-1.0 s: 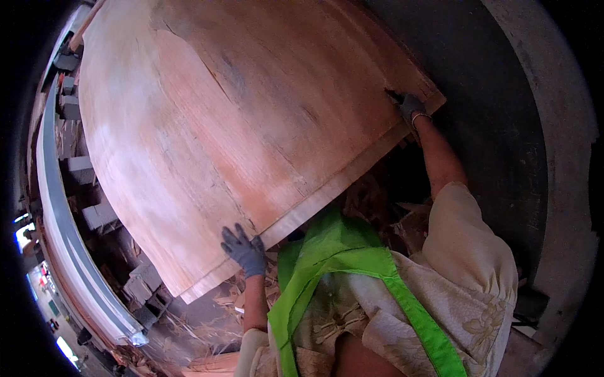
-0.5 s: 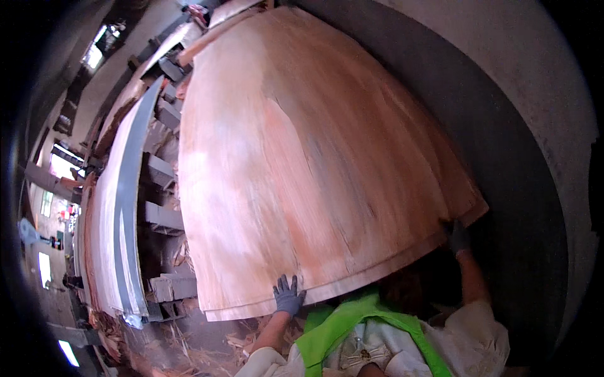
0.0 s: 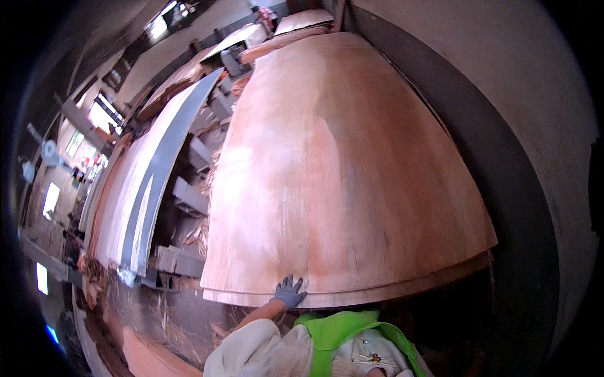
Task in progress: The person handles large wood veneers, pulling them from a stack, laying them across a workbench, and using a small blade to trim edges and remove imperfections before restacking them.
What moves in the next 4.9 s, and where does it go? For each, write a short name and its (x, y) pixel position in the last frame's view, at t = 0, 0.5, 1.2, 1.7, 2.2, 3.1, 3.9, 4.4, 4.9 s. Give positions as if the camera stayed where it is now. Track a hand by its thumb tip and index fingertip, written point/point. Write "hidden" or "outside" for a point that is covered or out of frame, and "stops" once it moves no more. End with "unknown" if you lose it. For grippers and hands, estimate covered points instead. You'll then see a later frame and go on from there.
long thin bamboo stick: hidden (360, 94) (286, 151) (177, 179) (213, 148) (217, 184) (152, 197) (112, 248) (109, 253)
narrow pointed veneer scrap: (142, 215) (142, 215) (142, 215) (142, 215) (142, 215) (142, 215) (142, 215) (132, 236) (135, 248)
left hand: (306, 293)/(301, 278) (306, 284)/(302, 272) (231, 366)/(231, 366) (174, 311)/(175, 308) (168, 327)/(171, 329) (146, 270)/(136, 272) (146, 286)/(148, 286) (128, 287)/(129, 284) (120, 299)/(122, 298)
right hand: (461, 312)/(464, 313) (419, 286)/(419, 287) (326, 254)/(329, 264) (213, 245)/(217, 251) (229, 224)/(230, 229) (237, 286)/(245, 291) (182, 267)/(183, 265) (138, 269)/(140, 267) (151, 275)/(155, 275)

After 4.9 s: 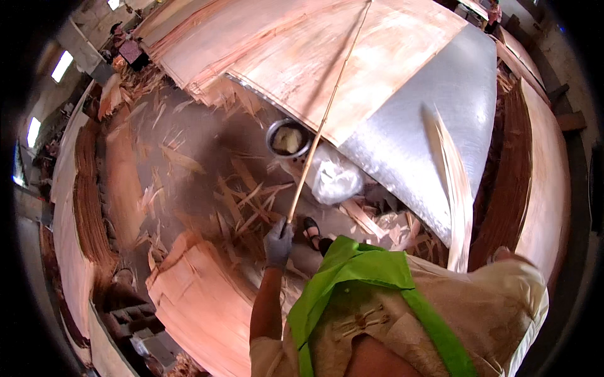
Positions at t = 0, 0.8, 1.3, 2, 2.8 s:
long thin bamboo stick: (330, 104) (298, 67) (281, 59) hidden hidden
narrow pointed veneer scrap: (456, 184) (360, 138) (159, 86) stops
large thin wood veneer sheet: (344, 57) (344, 57) (351, 59) (356, 40) (335, 39)
left hand: (287, 224)/(285, 218) (236, 146)/(240, 146) (219, 133)/(224, 130) (272, 124)/(278, 120) (268, 111)/(278, 115)
right hand: (489, 270)/(487, 269) (343, 142)/(344, 149) (348, 101)/(351, 106) (260, 69)/(264, 72) (302, 83)/(299, 89)

